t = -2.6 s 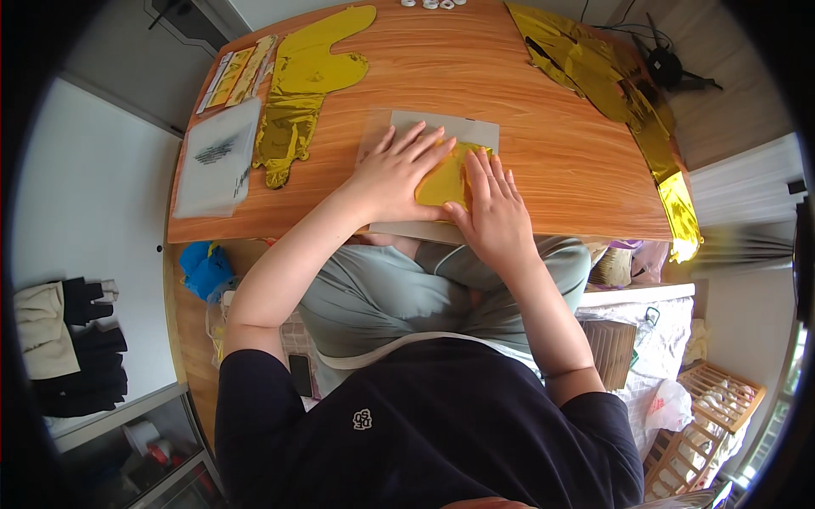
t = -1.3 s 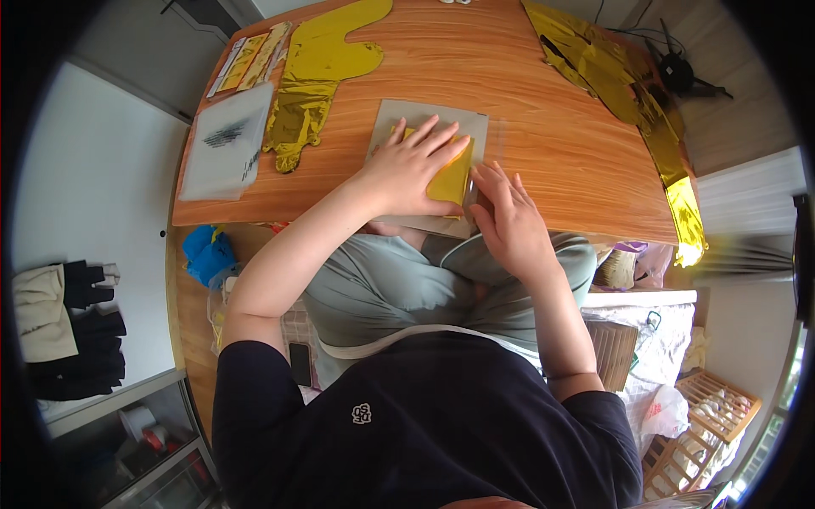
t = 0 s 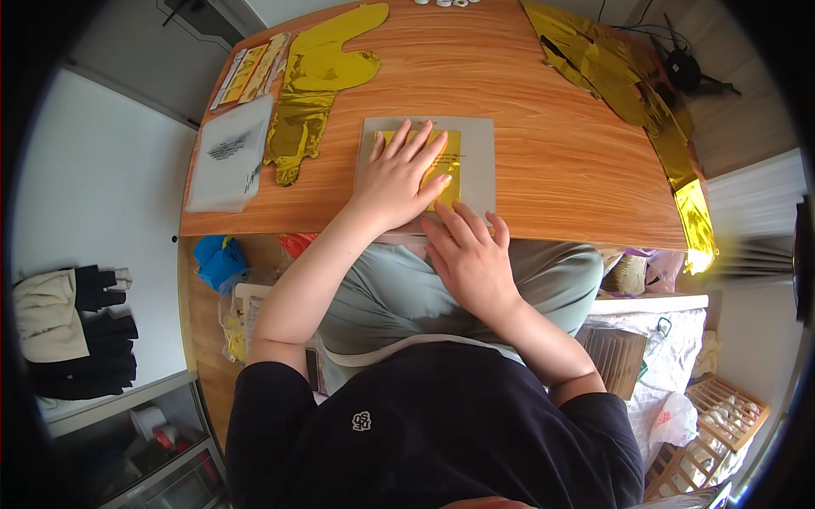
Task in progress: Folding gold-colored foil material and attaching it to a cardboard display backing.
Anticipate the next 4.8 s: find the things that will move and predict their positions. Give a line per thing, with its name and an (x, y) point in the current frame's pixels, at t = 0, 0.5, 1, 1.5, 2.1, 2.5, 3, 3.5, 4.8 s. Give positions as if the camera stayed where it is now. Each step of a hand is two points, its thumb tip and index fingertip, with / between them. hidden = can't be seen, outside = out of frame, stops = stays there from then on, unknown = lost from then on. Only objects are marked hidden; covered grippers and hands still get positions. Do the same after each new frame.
gold foil on gray card in clear sleeve: (424, 171) (442, 175) (448, 163) (448, 164) (427, 156) (360, 108) (398, 105) (370, 106) (433, 173)
left hand: (443, 178)/(442, 134) (456, 187)/(464, 144) (463, 179)/(463, 135) (465, 187)/(460, 136) (431, 166)/(438, 123) (367, 120)/(371, 101) (341, 129)/(334, 97) (423, 122)/(409, 74) (425, 243)/(417, 161)
right hand: (434, 251)/(430, 218) (459, 266)/(447, 236) (674, 166)/(677, 156) (699, 161)/(698, 163) (638, 131)/(641, 128) (459, 192)/(456, 184) (422, 155)/(413, 150) (326, 116)/(333, 108) (472, 210)/(486, 184)

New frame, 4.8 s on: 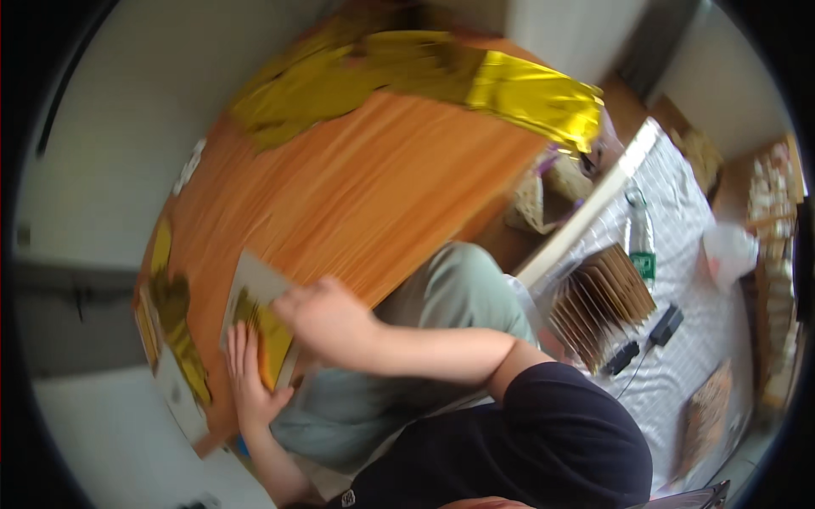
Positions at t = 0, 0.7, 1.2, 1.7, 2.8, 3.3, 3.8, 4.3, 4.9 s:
left hand: (298, 385)/(251, 330) (299, 361)/(262, 319) (296, 358)/(262, 317) (288, 357)/(259, 319) (297, 361)/(264, 321) unknown
right hand: (302, 338)/(290, 313) (374, 320)/(364, 321) (321, 294)/(317, 286) (329, 369)/(311, 359) (328, 396)/(303, 347) (349, 359)/(322, 349) (345, 332)/(323, 317) (306, 344)/(276, 320) (285, 326)/(283, 309)

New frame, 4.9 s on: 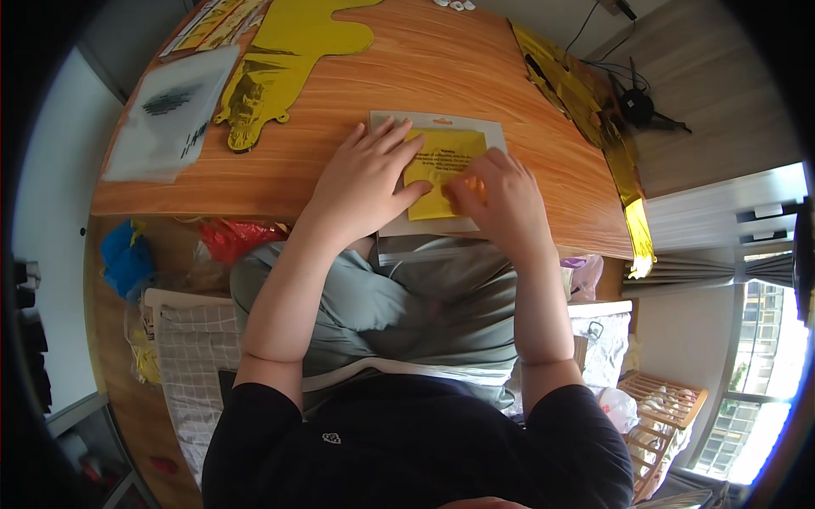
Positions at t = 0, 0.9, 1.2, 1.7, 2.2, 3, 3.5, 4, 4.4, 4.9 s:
gold foil on gray card in clear sleeve: (439, 174) (444, 176) (445, 181) (449, 178) (447, 177) (430, 186) (431, 185) (430, 196) stops
thin clear adhesive liner strip: hidden hidden hidden (427, 250) (426, 248) (585, 266) hidden hidden hidden hidden
left hand: (417, 177)/(417, 133) (389, 220)/(362, 115) (328, 226)/(318, 207) (359, 221)/(382, 256) (378, 235)/(376, 267) (341, 239)/(348, 265) (347, 258)/(342, 204) (360, 259)/(355, 234) (354, 260)/(341, 245) (348, 250)/(347, 240)
right hand: (458, 185)/(465, 173) (410, 226)/(433, 130) (425, 212)/(455, 119) (393, 261)/(390, 251) (398, 267)/(390, 266) (623, 277)/(625, 270) (501, 261)/(517, 234) (494, 263)/(497, 255) stops

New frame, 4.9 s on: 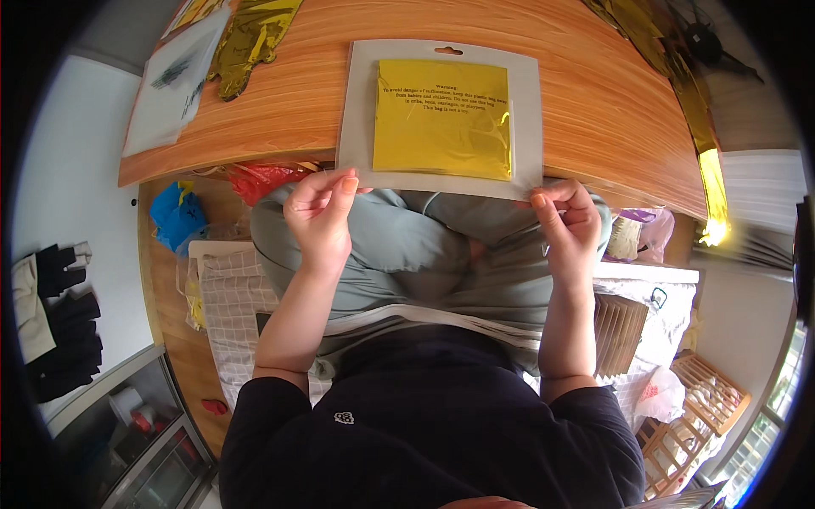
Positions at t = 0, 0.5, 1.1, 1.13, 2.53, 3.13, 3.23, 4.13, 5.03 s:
gold foil on gray card in clear sleeve: (442, 118) (443, 123) (445, 135) (446, 137) (433, 159) (583, 311) (639, 296) (620, 328) (661, 354)
left hand: (348, 183)/(348, 172) (347, 191)/(340, 172) (342, 188)/(346, 183) (343, 188)/(347, 183) (348, 194)/(367, 189) (467, 318)/(480, 280) (470, 313)/(489, 268) (436, 280)/(450, 277) (424, 279)/(423, 248)
right hand: (535, 197)/(537, 197) (522, 207)/(535, 214) (520, 204)/(529, 208) (520, 204)/(527, 207) (508, 229)/(514, 229) (616, 301)/(619, 292) (663, 318)/(667, 311) (617, 344)/(619, 343) (383, 276)/(386, 265)

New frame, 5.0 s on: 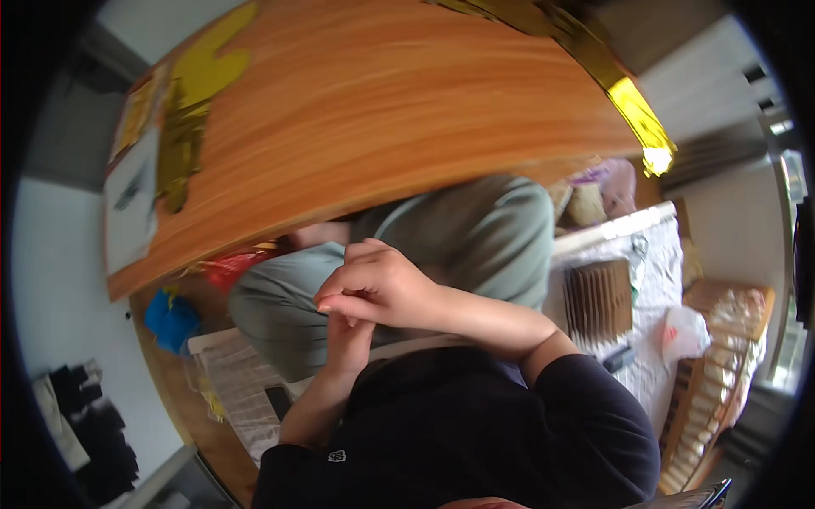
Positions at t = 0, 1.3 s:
left hand: (378, 311)/(368, 284) (271, 330)/(262, 325)
right hand: (328, 317)/(330, 308) (266, 312)/(259, 307)

